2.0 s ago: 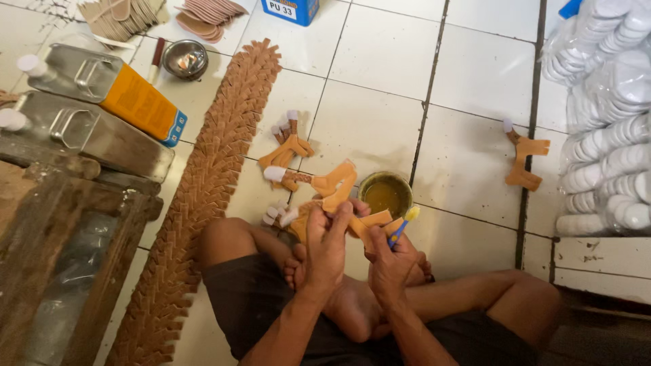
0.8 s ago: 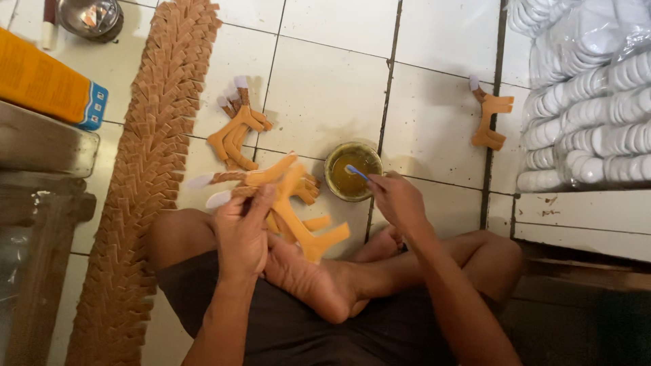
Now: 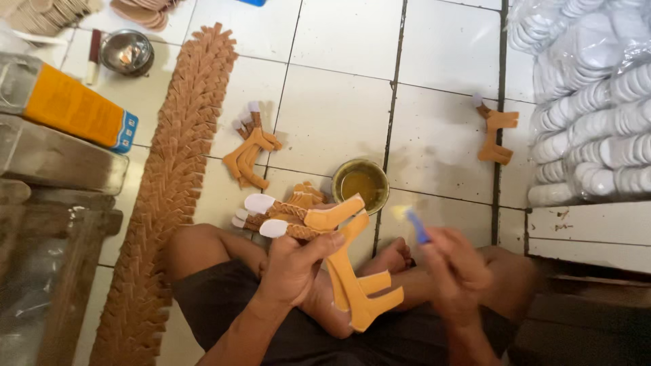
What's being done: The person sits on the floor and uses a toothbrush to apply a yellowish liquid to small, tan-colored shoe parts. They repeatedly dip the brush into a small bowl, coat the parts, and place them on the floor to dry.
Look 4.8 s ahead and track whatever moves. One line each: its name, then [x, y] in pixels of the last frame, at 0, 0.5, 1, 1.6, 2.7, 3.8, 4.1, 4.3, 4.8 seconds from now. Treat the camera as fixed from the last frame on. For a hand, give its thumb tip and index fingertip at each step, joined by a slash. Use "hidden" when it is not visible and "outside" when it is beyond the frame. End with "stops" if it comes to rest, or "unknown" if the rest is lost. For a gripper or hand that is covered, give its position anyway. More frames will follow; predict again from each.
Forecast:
blue toothbrush: [415, 224] [383, 226] [446, 196] [395, 230] [406, 225] [370, 187] [371, 190] [405, 197] [396, 231]
bunch of tan sandal uppers: [338, 254] [337, 266] [330, 250] [338, 258] [326, 209] [243, 215] [232, 210] [222, 211] [305, 208]
left hand: [335, 240]/[337, 211] [336, 248]/[340, 216] [324, 232]/[326, 205] [336, 238]/[337, 204] [354, 242]/[359, 222] [286, 245]/[285, 224] [278, 245]/[273, 222] [268, 238]/[266, 220] [347, 251]/[351, 225]
right hand: [431, 248]/[430, 233] [400, 244]/[393, 225] [451, 217]/[446, 203] [409, 244]/[403, 226] [380, 236]/[382, 228] [378, 200]/[375, 187] [378, 197]/[380, 199] [422, 206]/[421, 205] [412, 254]/[410, 236]

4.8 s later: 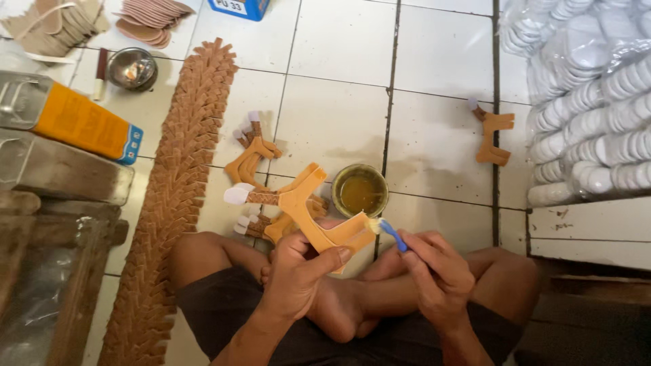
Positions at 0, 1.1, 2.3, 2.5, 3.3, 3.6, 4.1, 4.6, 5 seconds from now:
blue toothbrush: [392, 233] [378, 236] [418, 238] [426, 236] [522, 216] [516, 217] [512, 215] [512, 215] [506, 211]
bunch of tan sandal uppers: [302, 211] [291, 215] [319, 201] [318, 199] [465, 150] [488, 143] [495, 140] [491, 143] [491, 143]
left hand: [344, 253]/[347, 227] [334, 241]/[334, 221] [354, 241]/[353, 214] [353, 234]/[351, 212] [463, 187]/[465, 167] [480, 173]/[493, 157] [487, 170]/[496, 153] [475, 165]/[469, 146] [393, 148]/[389, 135]
right hand: [408, 254]/[406, 236] [397, 255]/[390, 238] [437, 258]/[437, 244] [442, 251]/[444, 238] [519, 231]/[513, 223] [514, 230]/[499, 223] [511, 228]/[503, 217] [510, 227]/[499, 217] [506, 224]/[501, 221]

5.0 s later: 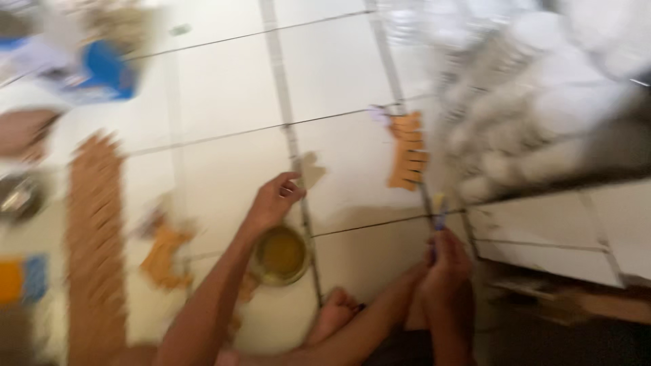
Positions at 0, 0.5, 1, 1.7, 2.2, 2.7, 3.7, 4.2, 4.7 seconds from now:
blue toothbrush: [439, 221] [434, 215] [428, 213] [375, 236] [298, 297] [300, 294] [278, 256] [381, 245] [257, 350]
bunch of tan sandal uppers: hidden [160, 254] [163, 251] [148, 300] [194, 323] [202, 326] outside outside outside
left hand: [302, 192]/[298, 177] [156, 251]/[146, 240] [167, 247]/[152, 240] [142, 296]/[140, 275] [150, 345]/[165, 325] [150, 341]/[166, 321] outside/[127, 352] outside/[183, 336] outside/[219, 356]
right hand: [442, 236]/[438, 232] [437, 234]/[429, 240] [432, 229]/[430, 228] [369, 259]/[371, 245] [275, 318]/[278, 309] [283, 315]/[285, 315] [288, 260]/[289, 253] [396, 274]/[393, 258] outside/[267, 349]

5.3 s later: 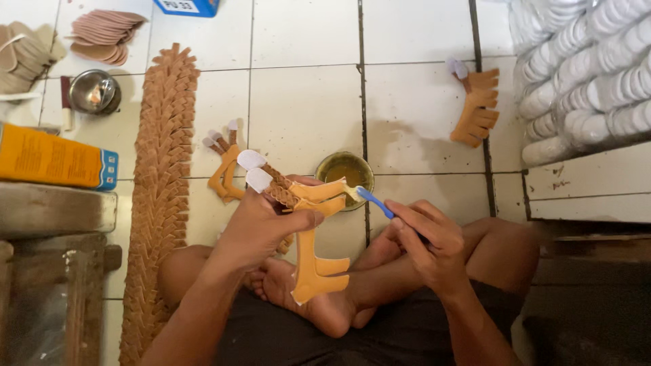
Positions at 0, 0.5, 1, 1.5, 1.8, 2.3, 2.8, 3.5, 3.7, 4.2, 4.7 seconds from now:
blue toothbrush: [376, 202] [367, 180] [445, 177] [374, 204] [387, 208] [388, 224] [384, 229] [404, 217] [402, 213] [351, 183] [445, 190]
bunch of tan sandal uppers: [307, 232] [300, 209] [317, 234] [326, 258] [323, 261] [324, 254] [324, 259] [316, 230] [317, 221] [237, 232] [266, 227]
left hand: [320, 218]/[320, 189] [308, 194]/[307, 169] [316, 220]/[312, 190] [326, 245]/[330, 210] [324, 245]/[329, 210] [319, 239]/[316, 201] [322, 239]/[320, 202] [304, 217]/[297, 182] [322, 236]/[321, 210] [272, 238]/[271, 223] [310, 248]/[310, 226]
right hand: [398, 218]/[391, 200] [378, 192]/[376, 183] [460, 205]/[460, 190] [395, 228]/[390, 211] [406, 231]/[399, 214] [409, 244]/[403, 230] [401, 243]/[395, 228] [392, 242]/[384, 222] [373, 233]/[376, 225] [361, 191]/[359, 186] [462, 211]/[461, 196]

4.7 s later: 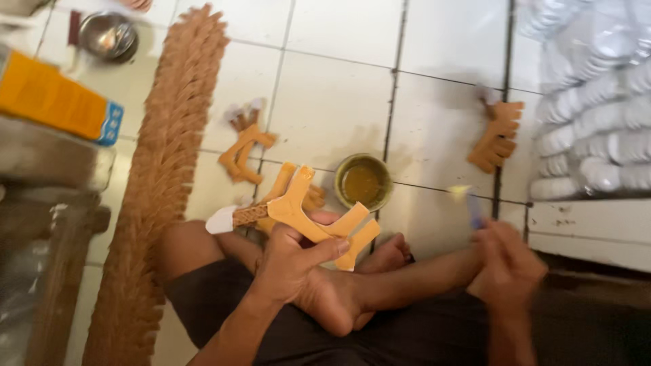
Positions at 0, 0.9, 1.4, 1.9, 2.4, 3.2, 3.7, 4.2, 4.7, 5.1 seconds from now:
blue toothbrush: [473, 210] [401, 224] [472, 234] [434, 239] [443, 213] [522, 214] [504, 210] [498, 212] [495, 212] [500, 209]
bunch of tan sandal uppers: [297, 217] [332, 226] [361, 200] [368, 208] [373, 206] [499, 139] [525, 115] [526, 113] [523, 114] [516, 117]
left hand: [340, 245]/[341, 223] [364, 264]/[374, 237] [367, 228]/[368, 208] [375, 234]/[375, 214] [376, 235]/[375, 213] [457, 171]/[455, 158] [486, 138]/[496, 113] [488, 139]/[499, 115] [487, 138]/[489, 123] [475, 125]/[478, 122]
right hand: [487, 234]/[487, 219] [426, 244]/[421, 227] [481, 253]/[477, 244] [444, 256]/[440, 242] [457, 238]/[454, 229] [519, 229]/[509, 220] [505, 222]/[494, 213] [499, 223]/[490, 214] [497, 224]/[485, 216] [504, 221]/[490, 212]

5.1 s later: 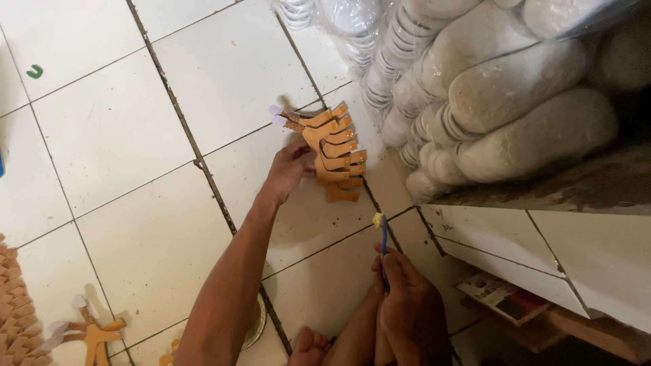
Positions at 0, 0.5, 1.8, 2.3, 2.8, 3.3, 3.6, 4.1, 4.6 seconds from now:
blue toothbrush: [384, 241] [381, 240] [377, 223] [374, 224] [270, 336] outside outside outside outside
bunch of tan sandal uppers: [328, 144] [330, 143] [317, 167] stops
bunch of tan sandal uppers: hidden hidden [93, 351] [96, 355] outside outside outside outside outside
left hand: [313, 156]/[318, 146] [316, 153]/[319, 151] [82, 351]/[66, 349] [87, 354]/[77, 352] outside outside outside outside outside
right hand: [392, 256]/[377, 249] [389, 256]/[377, 249] [384, 234]/[379, 235] [385, 243]/[382, 241] outside/[261, 347] outside outside/[255, 363] outside outside

